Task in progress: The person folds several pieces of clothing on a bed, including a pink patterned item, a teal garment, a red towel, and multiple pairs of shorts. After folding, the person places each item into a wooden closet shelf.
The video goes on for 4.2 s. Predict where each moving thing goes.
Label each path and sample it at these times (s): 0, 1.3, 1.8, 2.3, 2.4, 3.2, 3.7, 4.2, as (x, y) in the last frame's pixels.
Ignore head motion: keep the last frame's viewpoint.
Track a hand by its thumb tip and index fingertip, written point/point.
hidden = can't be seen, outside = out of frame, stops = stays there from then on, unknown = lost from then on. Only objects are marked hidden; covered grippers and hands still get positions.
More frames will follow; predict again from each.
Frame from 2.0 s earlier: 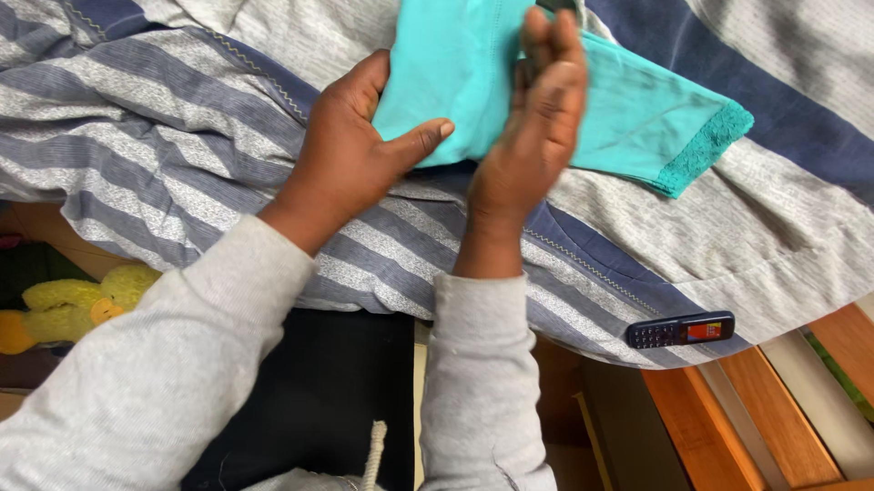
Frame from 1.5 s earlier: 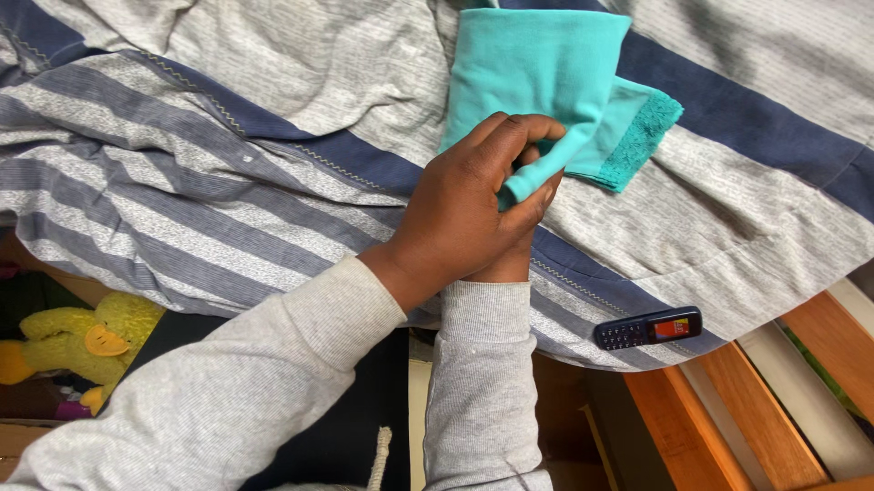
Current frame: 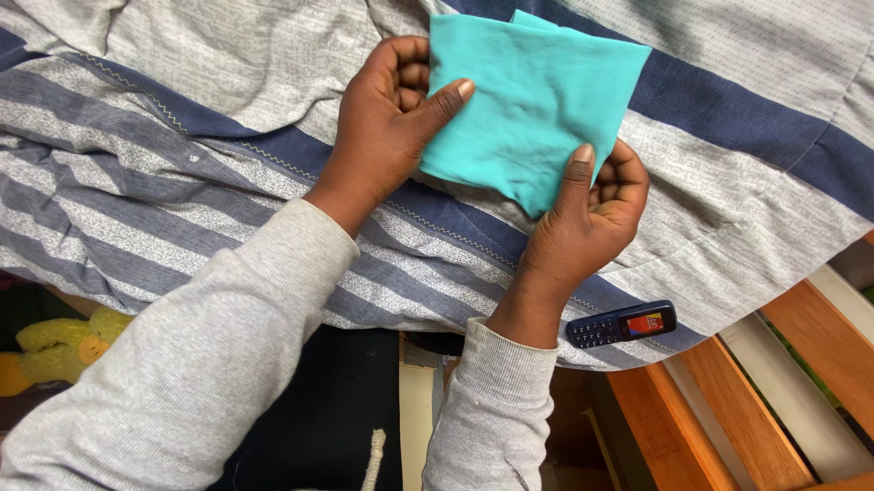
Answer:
teal garment: (526, 112) outside outside outside outside outside outside outside
left hand: (468, 91)/(440, 50) outside outside outside outside outside outside outside
right hand: (584, 147)/(602, 143) (375, 18)/outside outside (376, 33)/outside (427, 35)/outside (367, 15)/(400, 3) (463, 8)/outside outside

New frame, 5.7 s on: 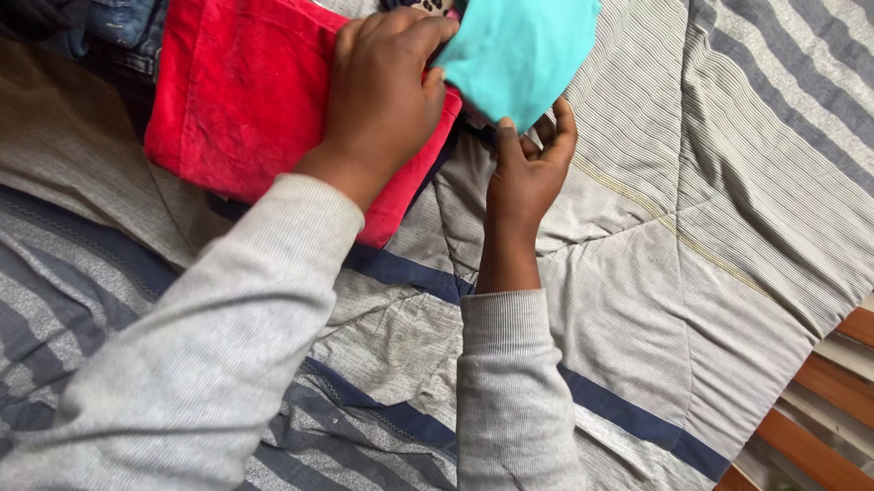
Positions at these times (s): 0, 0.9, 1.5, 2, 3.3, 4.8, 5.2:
teal garment: (519, 52) (558, 53) (558, 53) (558, 53) (558, 53) hidden hidden
red folded cloth: (266, 102) (313, 127) (316, 131) (290, 195) (246, 336) (76, 444) (90, 490)
grey shorts with orange stripe: hidden hidden hidden (267, 69) (291, 300) stops
stack of folded clothes with olive green shorts: (239, 207) (287, 237) (288, 236) (310, 316) (278, 377) stops
left hand: (440, 68)/(454, 19) (199, 108)/(170, 128) (218, 127)/(210, 132) (196, 208)/(189, 203) (166, 379)/(187, 349) (105, 486)/(135, 419) outside/(117, 440)
right hand: (509, 120)/(559, 94) (434, 191)/(404, 183) (417, 186)/(394, 186) (391, 273)/(374, 265) (312, 391)/(324, 386) outside/(246, 438) outside/(196, 478)

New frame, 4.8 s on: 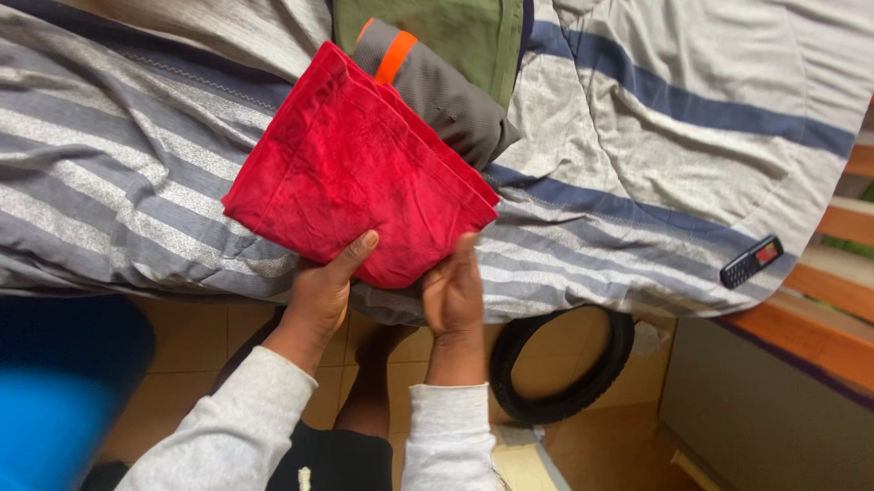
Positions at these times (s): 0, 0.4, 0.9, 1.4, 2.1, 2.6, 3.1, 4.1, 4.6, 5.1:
red folded cloth: (358, 170) (378, 199) (409, 388) outside outside outside outside outside outside outside
left hand: (373, 240)/(361, 205) (358, 266)/(351, 232) outside/(350, 439) outside outside outside outside outside outside outside
right hand: (475, 237)/(450, 203) (402, 270)/(427, 242) outside outside outside outside outside outside outside outside

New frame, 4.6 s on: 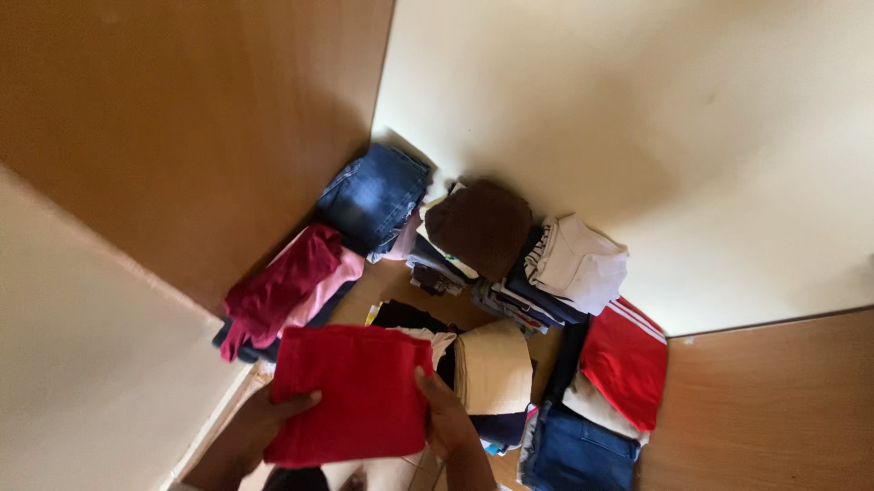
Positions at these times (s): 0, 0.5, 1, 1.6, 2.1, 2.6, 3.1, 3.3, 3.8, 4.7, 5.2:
red folded cloth: (352, 396) (392, 196) (368, 207) (366, 193) (371, 189) (371, 189) (371, 189) (371, 189) hidden hidden hidden
left hand: (317, 394)/(320, 386) (366, 170)/(364, 163) (356, 230)/(344, 230) (386, 223)/(368, 175) (398, 205)/(369, 169) (404, 217)/(365, 174) (298, 310)/(304, 296) (222, 415)/(230, 399) outside outside outside
right hand: (421, 372)/(401, 365) (441, 181)/(436, 188) (398, 144)/(400, 127) (377, 164)/(376, 147) (376, 160)/(377, 145) (374, 156)/(376, 142) (382, 225)/(360, 227) (315, 301)/(297, 312) outside unknown

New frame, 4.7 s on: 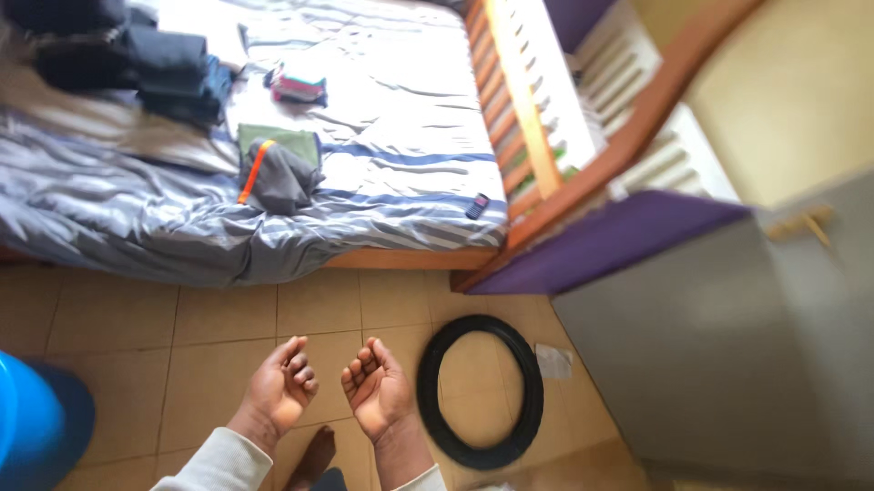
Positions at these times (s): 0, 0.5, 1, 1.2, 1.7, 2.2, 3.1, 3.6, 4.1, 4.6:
grey shorts with orange stripe: (277, 177) (277, 177) (280, 168) (282, 173) (285, 168) (287, 151) (295, 116) (295, 116) (303, 127) (290, 88)
left hand: (293, 339)/(303, 343) (265, 308)/(268, 311) (267, 158)/(251, 155) (280, 153)/(266, 151) (277, 157)/(278, 166) (277, 149)/(274, 156) (267, 122)/(255, 127) (275, 117)/(259, 109) (293, 126)/(286, 130) unknown
right hand: (380, 348)/(374, 348) (336, 267)/(332, 268) (295, 169)/(306, 155) (294, 181)/(305, 162) (302, 163)/(306, 160) (296, 145)/(307, 131) (331, 122)/(326, 131) (336, 123)/(341, 132) (325, 114)/(332, 114) (331, 97)/(328, 91)

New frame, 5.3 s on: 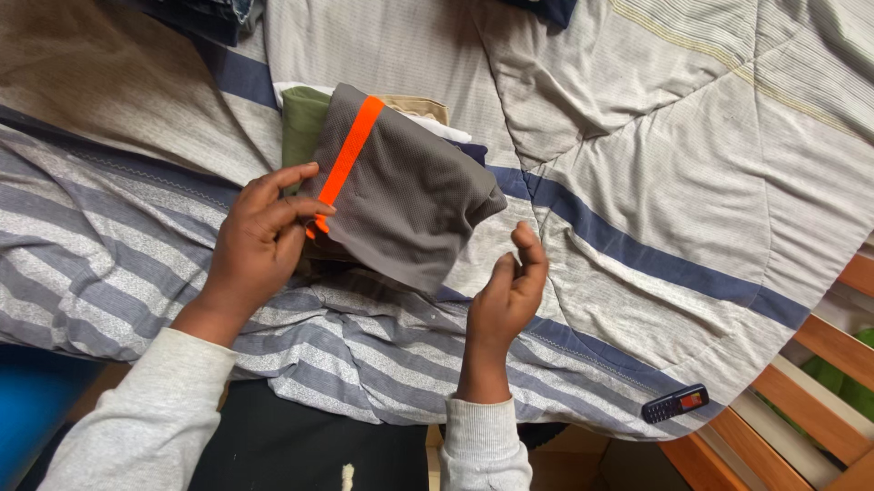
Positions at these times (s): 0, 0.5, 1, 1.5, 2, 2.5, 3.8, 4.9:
grey shorts with orange stripe: (403, 184) (407, 183) (418, 178) (398, 212) (436, 394) outside outside outside
left hand: (305, 225)/(327, 214) (367, 127)/(333, 109) (391, 136)/(354, 91) (363, 213)/(375, 170) (370, 340)/(407, 316) outside outside outside
right hand: (500, 258)/(510, 231) (505, 197)/(493, 201) (492, 173)/(528, 154) (525, 212)/(542, 176) (522, 350)/(470, 298) outside outside outside

